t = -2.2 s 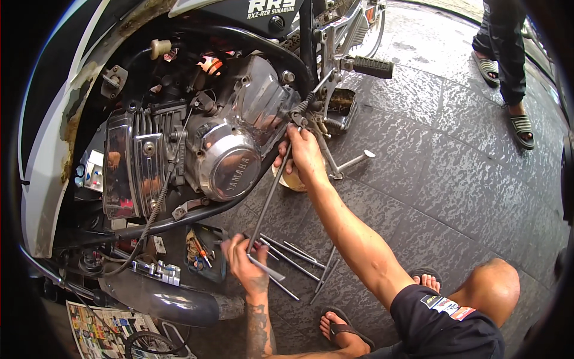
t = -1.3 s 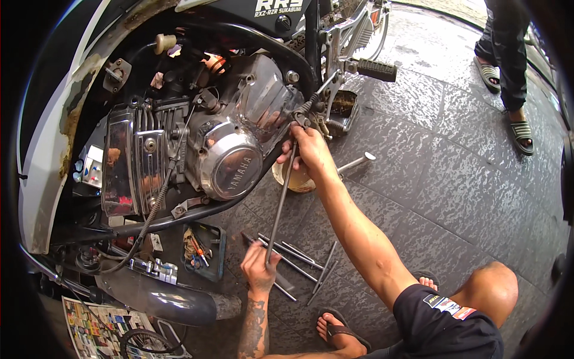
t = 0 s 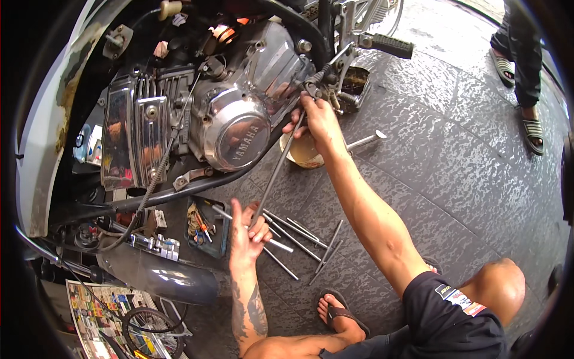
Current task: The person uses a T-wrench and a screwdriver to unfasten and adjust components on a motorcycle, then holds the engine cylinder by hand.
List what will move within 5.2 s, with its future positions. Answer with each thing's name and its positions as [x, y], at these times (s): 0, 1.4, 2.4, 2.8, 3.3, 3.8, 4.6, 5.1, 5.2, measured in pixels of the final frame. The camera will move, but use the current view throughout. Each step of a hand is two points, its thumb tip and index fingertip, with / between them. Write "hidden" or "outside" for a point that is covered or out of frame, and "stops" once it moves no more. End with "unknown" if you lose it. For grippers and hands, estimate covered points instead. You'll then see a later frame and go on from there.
long steel T-handle socket wrench: [274, 175] [273, 172] [276, 175] [284, 167] [291, 168] [285, 172] [288, 242] [297, 254] [298, 259]
left hand: [226, 202]/[259, 205] [238, 233]/[225, 223] [242, 220]/[240, 204] [237, 201]/[265, 209] [245, 204]/[264, 206] [260, 217]/[246, 207] [244, 282]/[259, 298] [260, 277]/[273, 294] [261, 280]/[274, 297]
right hand: [304, 93]/[296, 106] [304, 93]/[293, 107] [312, 90]/[304, 98] [315, 89]/[308, 96] [317, 86]/[311, 94] [316, 88]/[308, 97] [318, 98]/[313, 103] [311, 105]/[307, 109] [314, 117]/[310, 117]

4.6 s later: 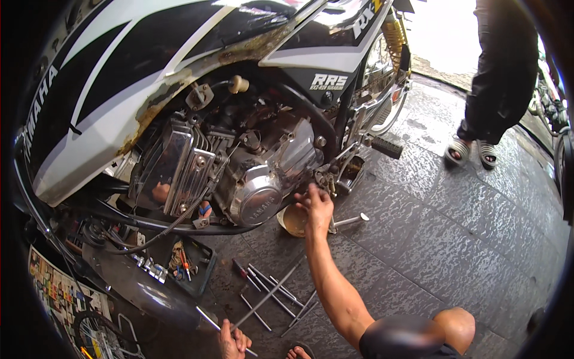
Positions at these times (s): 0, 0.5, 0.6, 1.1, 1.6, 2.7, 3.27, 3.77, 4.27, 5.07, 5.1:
long steel T-handle socket wrench: [265, 298] [271, 310] [272, 314] [312, 324] [311, 324] [341, 268] [379, 242] [345, 272] [345, 266] stops
screwdriver with red and black handle: [241, 270] [241, 270] [241, 270] [241, 270] [241, 270] [241, 270] [241, 270] [241, 270] [241, 270] [255, 284] [256, 286]
left hand: [223, 322]/[235, 337] [238, 321]/[247, 337] [239, 323]/[248, 339] [271, 326]/[275, 341] [277, 330]/[278, 344] [337, 298]/[345, 303] [355, 324]/[361, 321] [322, 309]/[328, 312] [255, 298]/[250, 302] [238, 316]/[243, 321] [240, 315]/[244, 320]
right hand: [314, 185]/[309, 188] [307, 190]/[303, 192] [308, 199]/[305, 198] [312, 185]/[325, 181] [318, 182]/[330, 181] [340, 281]/[350, 282] [391, 251]/[392, 244] [367, 257]/[371, 253] [347, 187]/[345, 185] [372, 214]/[367, 208] [363, 232]/[357, 227]

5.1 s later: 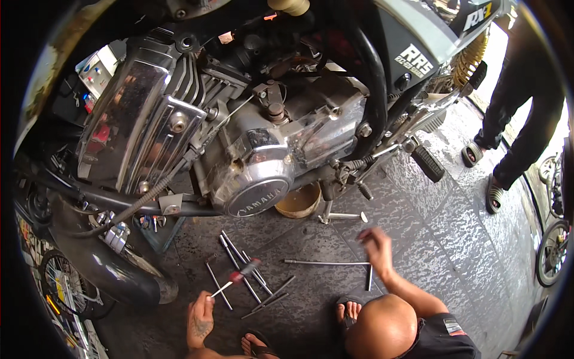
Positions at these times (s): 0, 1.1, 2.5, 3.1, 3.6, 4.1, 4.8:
screwdriver with red and black handle: [235, 277] [302, 221] [330, 218] [311, 226] [384, 213] [387, 185] [391, 209]
left hand: [209, 293]/[212, 298] [282, 236]/[287, 239] [263, 243]/[268, 249] [311, 193]/[322, 190] [338, 173]/[349, 170] [336, 186]/[337, 174] [327, 184]/[325, 175]
right hand: [367, 237]/[363, 228] [321, 209]/[300, 215] [314, 218]/[318, 211] [318, 218]/[311, 212] [390, 220]/[397, 214] [391, 187]/[400, 186] [363, 227]/[367, 223]

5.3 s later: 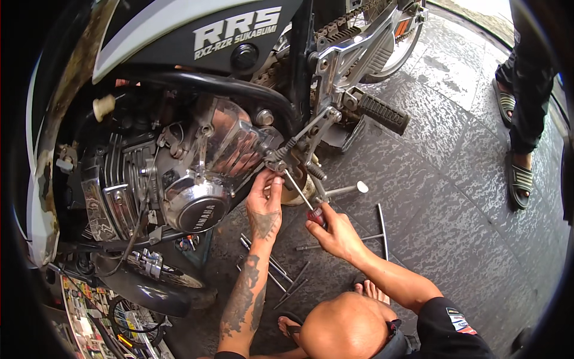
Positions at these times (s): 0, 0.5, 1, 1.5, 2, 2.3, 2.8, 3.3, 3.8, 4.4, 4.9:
screwdriver with red and black handle: [314, 214] [322, 203] [322, 202] [326, 200] [330, 190] [334, 182] [325, 168] [334, 152] [333, 159] [330, 166] [328, 164]
left hand: [280, 179]/[279, 169] [290, 173]/[288, 166] [290, 174]/[287, 163] [290, 172]/[287, 163] [292, 169]/[287, 162] [293, 169]/[287, 165] [296, 197]/[292, 188] [288, 178]/[284, 167] [297, 172]/[295, 162] stops
right hand: [310, 222]/[317, 214] [319, 215]/[332, 211] [318, 214]/[332, 208] [323, 212]/[331, 201] [332, 204]/[342, 196] [337, 192]/[341, 181] [324, 177]/[319, 163] [323, 157]/[325, 147] [323, 163]/[326, 155] [323, 172]/[327, 169] [321, 167]/[325, 167]

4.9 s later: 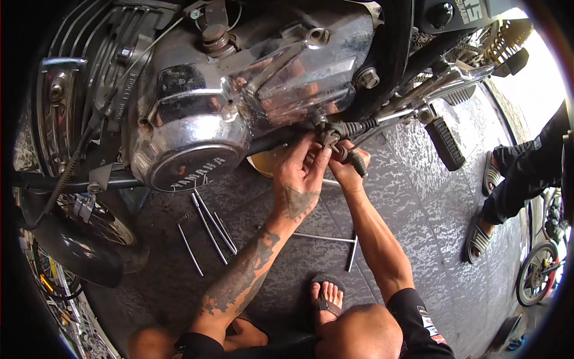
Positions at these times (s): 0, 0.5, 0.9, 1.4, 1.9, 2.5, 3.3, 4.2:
screwdriver with red and black handle: [339, 153] [338, 153] [337, 159] [342, 153] [340, 151] [364, 137] [355, 121] [349, 232]
left hand: [328, 151]/[323, 140] [328, 149]/[323, 139] [323, 148]/[316, 141] [325, 150]/[321, 145] [326, 150]/[319, 148] [326, 149]/[322, 138] [326, 147]/[322, 134] [342, 146]/[327, 132]
right hand: [330, 154]/[336, 155] [327, 151]/[335, 151] [332, 164]/[335, 159] [329, 159]/[333, 153] [327, 156]/[334, 154] [353, 147]/[356, 119] [339, 132]/[359, 125] [344, 240]/[346, 227]

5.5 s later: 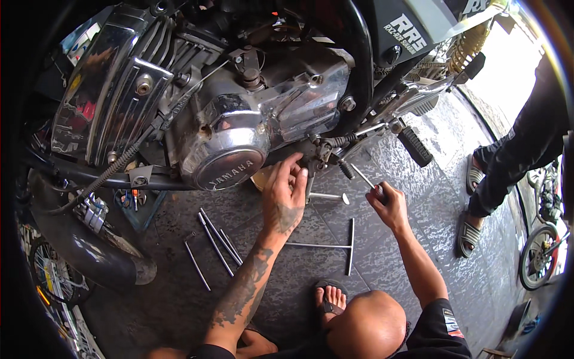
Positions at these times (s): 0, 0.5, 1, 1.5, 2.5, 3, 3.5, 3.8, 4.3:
screwdriver with red and black handle: [377, 191] [339, 168] [332, 168] [330, 167] [345, 179] [288, 298] [275, 288] stops
left hand: [303, 170]/[299, 156] [308, 167]/[302, 161] [299, 168]/[296, 166] [303, 164]/[298, 160] [302, 167]/[299, 167] [195, 243]/[193, 244] [205, 236]/[198, 239] [222, 236]/[214, 237] [212, 230]/[210, 234]
right hand: [370, 194]/[380, 195] [336, 173]/[338, 165] [324, 172]/[330, 170] [322, 167]/[326, 166] [337, 185]/[339, 181] [294, 298]/[296, 289] [285, 289]/[281, 281] [284, 289]/[279, 281] [293, 290]/[290, 284]

